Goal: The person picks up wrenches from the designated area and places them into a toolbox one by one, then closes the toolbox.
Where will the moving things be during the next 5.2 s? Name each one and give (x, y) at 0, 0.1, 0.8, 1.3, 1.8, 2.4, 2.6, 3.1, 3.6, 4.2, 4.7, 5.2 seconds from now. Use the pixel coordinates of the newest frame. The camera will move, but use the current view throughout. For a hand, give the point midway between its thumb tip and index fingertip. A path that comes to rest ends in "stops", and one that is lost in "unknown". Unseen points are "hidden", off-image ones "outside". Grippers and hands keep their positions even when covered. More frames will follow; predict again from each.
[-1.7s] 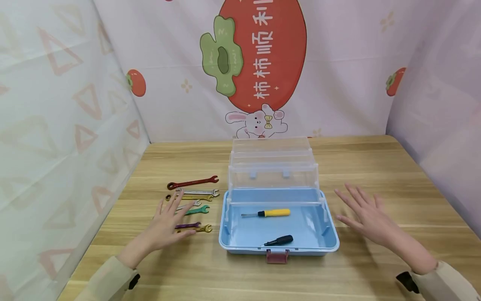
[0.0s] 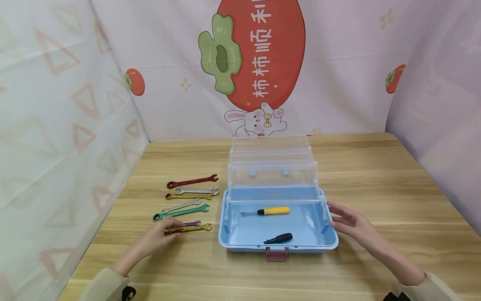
gold ratchet wrench: (188, 229) (188, 229) (187, 228) (187, 230) (187, 229) (190, 212) (193, 210) (204, 198) (217, 190) (234, 183) (250, 181) (262, 182)
left hand: (181, 232) (181, 232) (183, 231) (182, 233) (182, 234) (186, 219) (190, 215) (201, 202) (213, 194) (231, 187) (247, 184) (259, 185)

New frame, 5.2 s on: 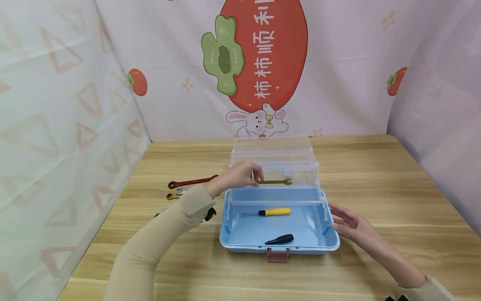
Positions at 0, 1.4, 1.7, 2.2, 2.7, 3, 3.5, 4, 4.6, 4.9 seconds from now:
left hand: (261, 185) (270, 186) (270, 185) (269, 185) (270, 185) (266, 185) (247, 186) (221, 192) (204, 202) (197, 209)

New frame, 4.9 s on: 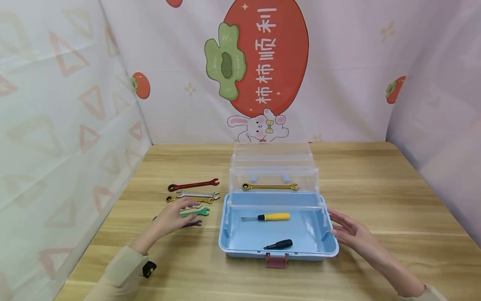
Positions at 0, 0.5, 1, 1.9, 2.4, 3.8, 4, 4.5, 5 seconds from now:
purple ratchet wrench: (185, 225) (185, 225) (185, 225) (183, 223) (183, 223) (190, 203) (192, 198) (208, 189) (226, 180)
left hand: (197, 212) (189, 219) (184, 224) (181, 227) (181, 227) (190, 209) (194, 204) (209, 192) (228, 183)

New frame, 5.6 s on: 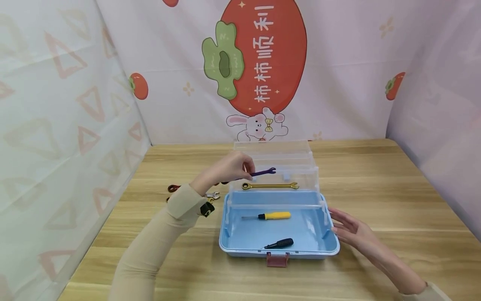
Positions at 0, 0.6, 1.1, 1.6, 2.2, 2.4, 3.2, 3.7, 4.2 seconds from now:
purple ratchet wrench: (250, 176) (263, 185) (262, 192) stops
left hand: (253, 179) (268, 187) (267, 195) (265, 196) (266, 194) (266, 194) (265, 192) (259, 191) (249, 191)

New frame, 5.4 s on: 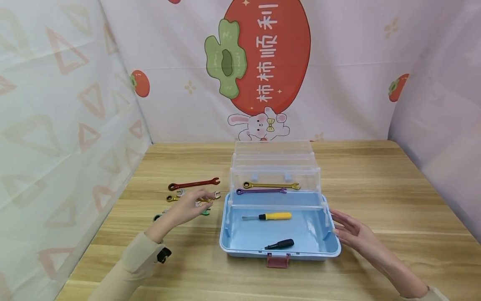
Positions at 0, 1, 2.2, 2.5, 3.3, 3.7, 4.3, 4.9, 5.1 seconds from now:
left hand: (213, 203) (192, 211) (188, 216) (188, 216) (188, 216) (187, 218) (188, 218) (187, 212) (189, 210)

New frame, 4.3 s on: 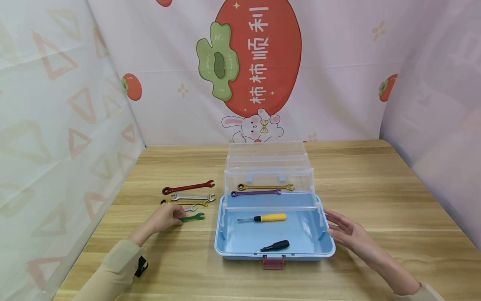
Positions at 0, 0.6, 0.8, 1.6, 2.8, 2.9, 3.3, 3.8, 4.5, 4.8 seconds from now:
green ratchet wrench: (180, 220) (179, 213) (180, 211) (184, 203) (209, 186) (213, 185) (226, 184) (243, 184) (261, 186) (268, 187)
left hand: (183, 222) (182, 215) (184, 214) (188, 206) (214, 189) (217, 188) (230, 186) (246, 186) (266, 189) (271, 190)

